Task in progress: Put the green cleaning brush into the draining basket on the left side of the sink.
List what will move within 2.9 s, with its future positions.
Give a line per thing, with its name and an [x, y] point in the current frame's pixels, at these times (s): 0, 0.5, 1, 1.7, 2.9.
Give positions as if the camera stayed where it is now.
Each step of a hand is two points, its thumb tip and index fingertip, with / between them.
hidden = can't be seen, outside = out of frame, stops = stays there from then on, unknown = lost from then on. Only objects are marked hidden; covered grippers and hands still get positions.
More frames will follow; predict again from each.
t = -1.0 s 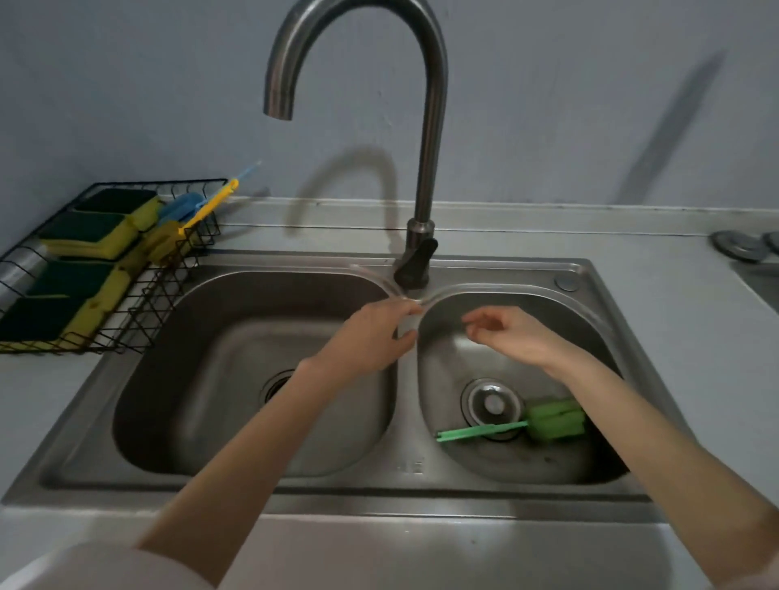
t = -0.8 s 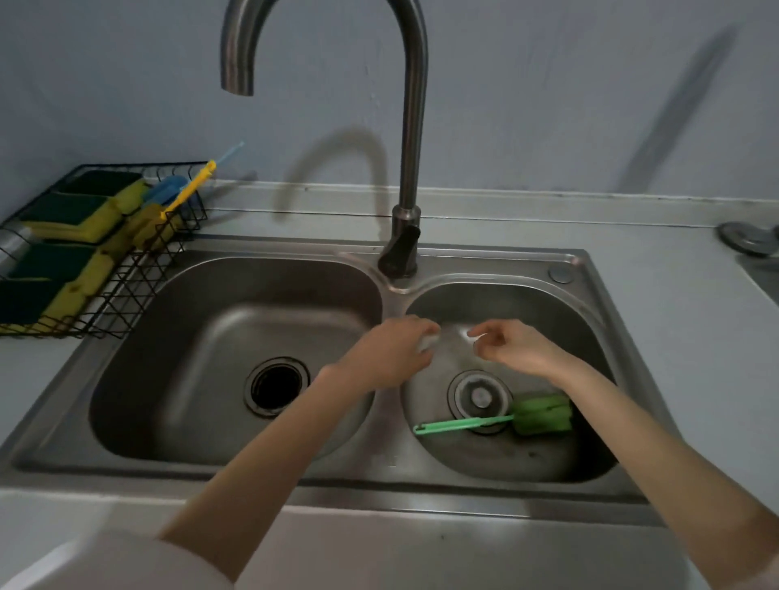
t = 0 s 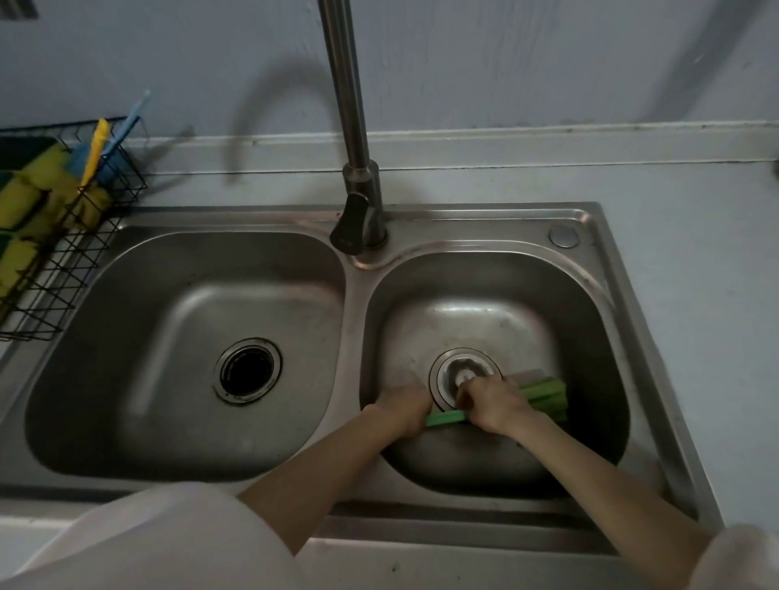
green sponge cleaning brush: [497, 408] [497, 425] [459, 374] [2, 293] [2, 196]
left hand: [420, 410]/[419, 407] [416, 431]/[417, 424] [396, 327]/[396, 310] [151, 348]/[133, 284] [34, 237]/[41, 208]
right hand: [470, 401]/[456, 394] [469, 423]/[453, 416] [434, 356]/[426, 350] [83, 256]/[46, 242] [73, 164]/[73, 171]

